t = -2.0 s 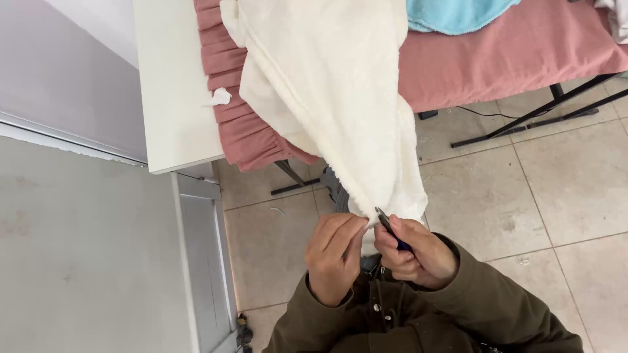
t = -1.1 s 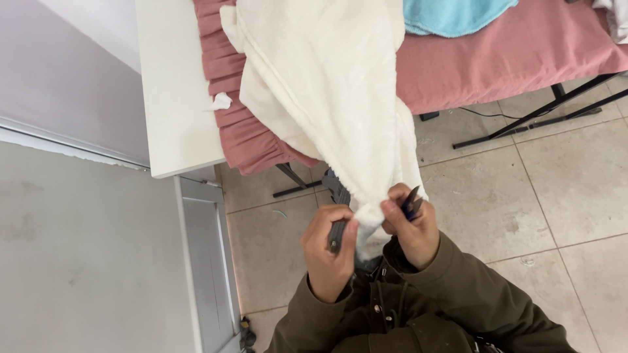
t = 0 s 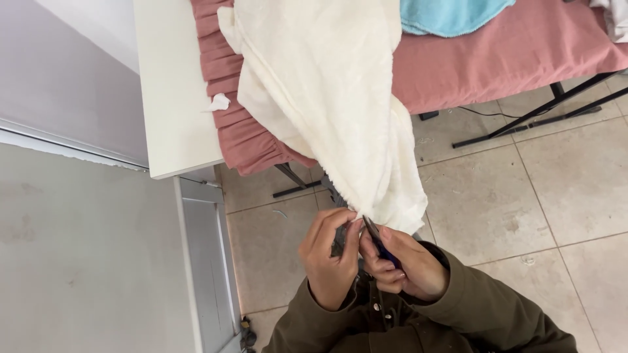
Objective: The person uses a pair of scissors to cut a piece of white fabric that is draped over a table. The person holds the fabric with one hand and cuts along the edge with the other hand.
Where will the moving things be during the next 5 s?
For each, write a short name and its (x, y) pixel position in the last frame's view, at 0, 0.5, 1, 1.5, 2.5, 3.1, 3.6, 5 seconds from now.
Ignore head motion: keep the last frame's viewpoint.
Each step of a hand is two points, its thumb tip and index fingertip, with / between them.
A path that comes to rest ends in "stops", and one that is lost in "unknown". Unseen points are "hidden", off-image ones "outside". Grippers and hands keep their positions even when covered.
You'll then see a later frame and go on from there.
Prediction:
blue-handled thread scissors: (380, 243) (381, 238) (384, 231) (383, 227) (404, 196) (403, 204) (379, 236) (386, 223)
left hand: (356, 219)/(352, 214) (356, 218)/(353, 213) (349, 228)/(356, 212) (351, 228)/(356, 215) (351, 213)/(352, 214) (352, 207)/(350, 204) (355, 211)/(351, 205) (358, 218)/(356, 212)
right hand: (385, 224)/(376, 256) (386, 216)/(378, 249) (384, 210)/(384, 243) (385, 207)/(387, 240) (381, 197)/(378, 197) (408, 193)/(387, 199) (383, 218)/(373, 249) (392, 211)/(388, 238)

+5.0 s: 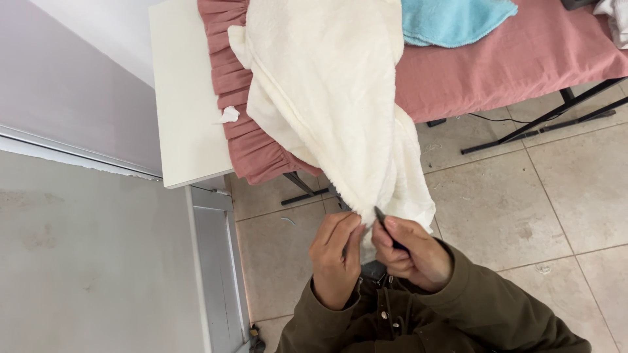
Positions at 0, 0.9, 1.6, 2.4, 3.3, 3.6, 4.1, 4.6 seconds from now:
white fleece fabric: (343, 110) (334, 97) (330, 97) (327, 90) (346, 85) (334, 99) (332, 97) (325, 98)
blue-handled thread scissors: (388, 228) (389, 204) (382, 233) (374, 221) (388, 219) (388, 193) (401, 200) (394, 197)
left hand: (360, 223)/(358, 218) (352, 212)/(343, 201) (344, 205)/(340, 201) (344, 206)/(339, 200) (359, 215)/(356, 208) (358, 211)/(359, 210) (354, 214)/(345, 208) (357, 215)/(352, 212)
right hand: (394, 217)/(391, 243) (370, 206)/(370, 205) (385, 213)/(369, 240) (376, 204)/(369, 233) (393, 208)/(391, 235) (379, 202)/(378, 200) (380, 199)/(380, 200) (385, 204)/(382, 203)

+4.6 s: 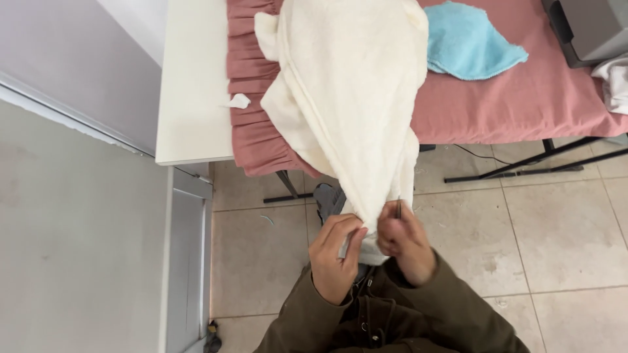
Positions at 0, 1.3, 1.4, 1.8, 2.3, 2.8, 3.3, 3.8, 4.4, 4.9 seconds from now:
blue-handled thread scissors: (398, 214) (382, 236) (382, 237) (380, 234) (391, 216) (400, 226) (407, 231) (378, 243) stops
left hand: (363, 227)/(360, 223) (349, 235)/(357, 219) (350, 236)/(356, 220) (348, 240)/(357, 223) (357, 235)/(355, 234) (362, 222)/(355, 217) (350, 215)/(351, 212) (356, 216)/(359, 213) stops
right hand: (389, 220)/(385, 218) (382, 217)/(384, 246) (382, 219)/(384, 248) (387, 224)/(388, 250) (374, 220)/(372, 225) (380, 223)/(378, 230) (410, 225)/(388, 234) (385, 223)/(364, 250) (384, 222)/(369, 254) (385, 220)/(374, 251)

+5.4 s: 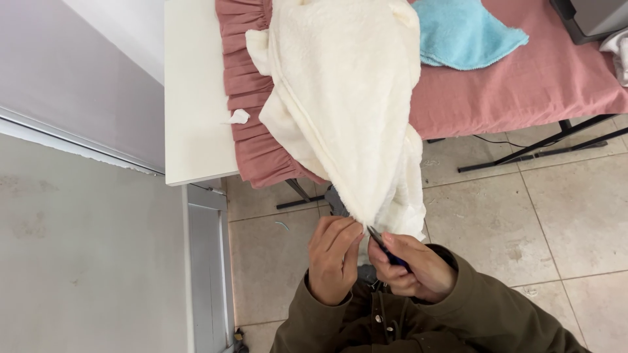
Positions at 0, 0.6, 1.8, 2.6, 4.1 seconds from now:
blue-handled thread scissors: (387, 251) (389, 238) (393, 237) (402, 217) (424, 226)
left hand: (360, 233)/(360, 225) (358, 246)/(365, 234) (361, 242)/(361, 236) (352, 230)/(351, 232) (353, 208)/(362, 202)
right hand: (389, 231)/(387, 260) (386, 215)/(389, 248) (396, 220)/(395, 249) (383, 215)/(379, 216) (400, 223)/(392, 209)

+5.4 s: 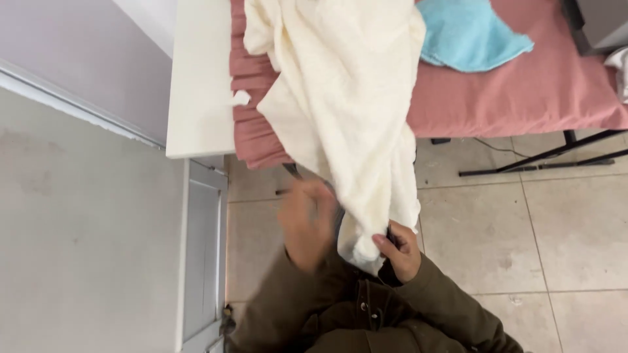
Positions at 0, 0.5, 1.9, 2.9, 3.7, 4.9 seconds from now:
white fleece fabric: (351, 106) (347, 123) (344, 138) (343, 133) (346, 131) (361, 112)
blue-handled thread scissors: (392, 236) (388, 242) (371, 283) (375, 271) (382, 265) (397, 242)
left hand: (327, 191)/(324, 190) (359, 263)/(350, 262) (354, 264)/(353, 255) (343, 262)/(347, 250) (346, 269)/(354, 259) (355, 247)/(353, 247)
right hand: (379, 238)/(367, 226) (376, 244)/(370, 234) (376, 276)/(362, 290) (382, 255)/(374, 282) (388, 251)/(381, 277) (375, 238)/(367, 239)

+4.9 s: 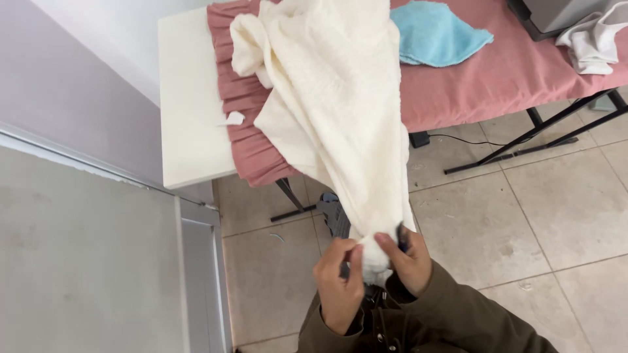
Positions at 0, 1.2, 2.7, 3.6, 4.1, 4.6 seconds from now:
white fleece fabric: (341, 120) (333, 126) (333, 128) (332, 131) stops
blue-handled thread scissors: (402, 238) (390, 276) (398, 275) (405, 245) (406, 240) (400, 235)
left hand: (363, 248)/(362, 248) (366, 250)/(367, 243) (365, 261)/(368, 251) (360, 267)/(360, 263) (355, 257)/(359, 257) (359, 249)/(360, 255)
right hand: (380, 239)/(373, 242) (395, 262)/(378, 285) (398, 257)/(395, 285) (397, 249)/(386, 246) (390, 241)/(381, 238) (392, 240)/(383, 236)

